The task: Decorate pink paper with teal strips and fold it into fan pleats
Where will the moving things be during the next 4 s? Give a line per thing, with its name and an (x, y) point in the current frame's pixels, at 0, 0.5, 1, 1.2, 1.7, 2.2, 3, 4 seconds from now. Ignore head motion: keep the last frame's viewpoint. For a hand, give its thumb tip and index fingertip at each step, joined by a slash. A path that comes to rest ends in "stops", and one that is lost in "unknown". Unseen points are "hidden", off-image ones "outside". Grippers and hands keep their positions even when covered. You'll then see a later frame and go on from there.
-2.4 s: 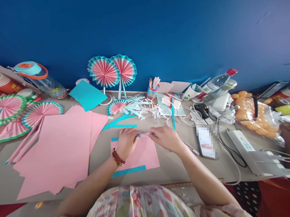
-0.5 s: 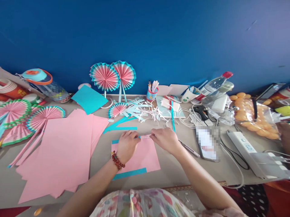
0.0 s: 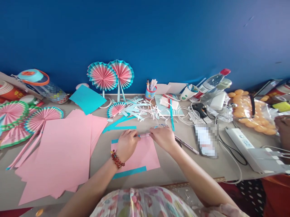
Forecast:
thin roll of double-sided tape: (160, 128) (161, 128) (160, 127) (161, 128) (161, 129) (162, 131) (163, 133) (169, 150)
left hand: (137, 139)/(140, 141) (137, 138)/(140, 141) (141, 140)/(143, 137) (142, 147)/(143, 139) (146, 143)/(151, 138) (146, 142)/(150, 138) (147, 143)/(151, 138) (135, 139)/(138, 140)
right hand: (152, 134)/(154, 134) (152, 134)/(153, 135) (152, 134)/(153, 135) (152, 134)/(154, 135) (153, 133)/(154, 134) (156, 136)/(155, 135) (160, 139)/(156, 137) (171, 156)/(163, 150)

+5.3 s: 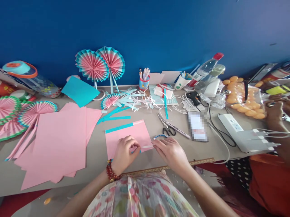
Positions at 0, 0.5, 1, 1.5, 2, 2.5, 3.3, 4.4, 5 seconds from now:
thin roll of double-sided tape: (160, 140) (162, 138) (163, 136) (164, 136) (164, 136) (164, 135) (163, 135) (164, 135) (167, 138)
left hand: (139, 147)/(139, 149) (140, 148)/(139, 151) (140, 149)/(139, 152) (141, 148)/(140, 151) (140, 148)/(140, 150) (140, 148)/(140, 149) (140, 149)/(140, 150) (142, 159)/(146, 150) (148, 156)/(149, 150)

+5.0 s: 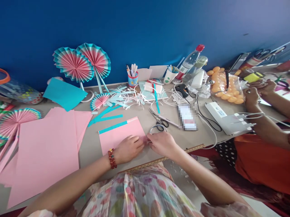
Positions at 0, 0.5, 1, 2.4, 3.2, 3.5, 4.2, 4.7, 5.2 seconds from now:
pink paper sheet with teal strips: (122, 136) (123, 136) (123, 137) (120, 136) (122, 136) (120, 139) (121, 135) (123, 144) (122, 144)
thin roll of double-sided tape: (158, 131) (161, 134) (163, 138) (159, 108) (164, 104) (160, 104) stops
left hand: (143, 151)/(143, 146) (143, 151)/(146, 144) (144, 151)/(149, 143) (125, 150)/(130, 146) (129, 147)/(133, 147) (132, 149)/(136, 146) (127, 120)/(127, 118) (125, 120)/(125, 122) (124, 122)/(124, 123)
right hand: (152, 141)/(151, 140) (155, 141)/(154, 141) (154, 145)/(154, 147) (156, 106)/(154, 106) (162, 107)/(162, 107) (138, 138)/(132, 136) (133, 118)/(132, 117) (130, 120)/(129, 121) (129, 119)/(131, 122)

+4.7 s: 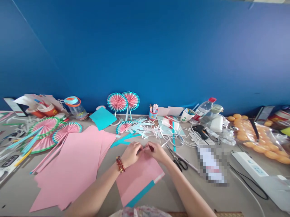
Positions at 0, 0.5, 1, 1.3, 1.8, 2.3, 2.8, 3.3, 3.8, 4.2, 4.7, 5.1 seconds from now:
left hand: (143, 149)/(142, 151) (143, 151)/(141, 152) (139, 151)/(139, 153) (140, 150)/(138, 154) (139, 152)/(141, 154) stops
right hand: (148, 150)/(146, 151) (147, 149)/(148, 152) (149, 146)/(146, 145) (147, 149)/(145, 148) (143, 152)/(143, 153) stops

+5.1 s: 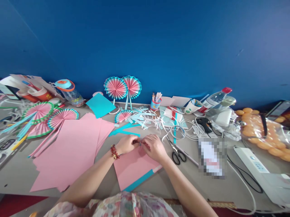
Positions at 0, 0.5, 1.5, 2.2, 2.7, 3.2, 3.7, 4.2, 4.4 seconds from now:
pink paper sheet with teal strips: (136, 165) (137, 165) (137, 165) (136, 165) (136, 164) (136, 162) (135, 156) (151, 129) (148, 133)
left hand: (138, 144)/(139, 145) (138, 144)/(139, 145) (138, 144)/(139, 145) (138, 145)/(139, 146) (138, 142)/(139, 144) (138, 142)/(139, 145) (137, 138)/(139, 136) (142, 156)/(139, 162) (148, 153)/(149, 155)
right hand: (143, 144)/(143, 145) (145, 143)/(145, 146) (145, 144)/(144, 147) (143, 144)/(144, 148) (145, 143)/(144, 145) (165, 134)/(165, 136) (154, 137)/(151, 134) (159, 135)/(156, 134) (158, 137)/(154, 133)

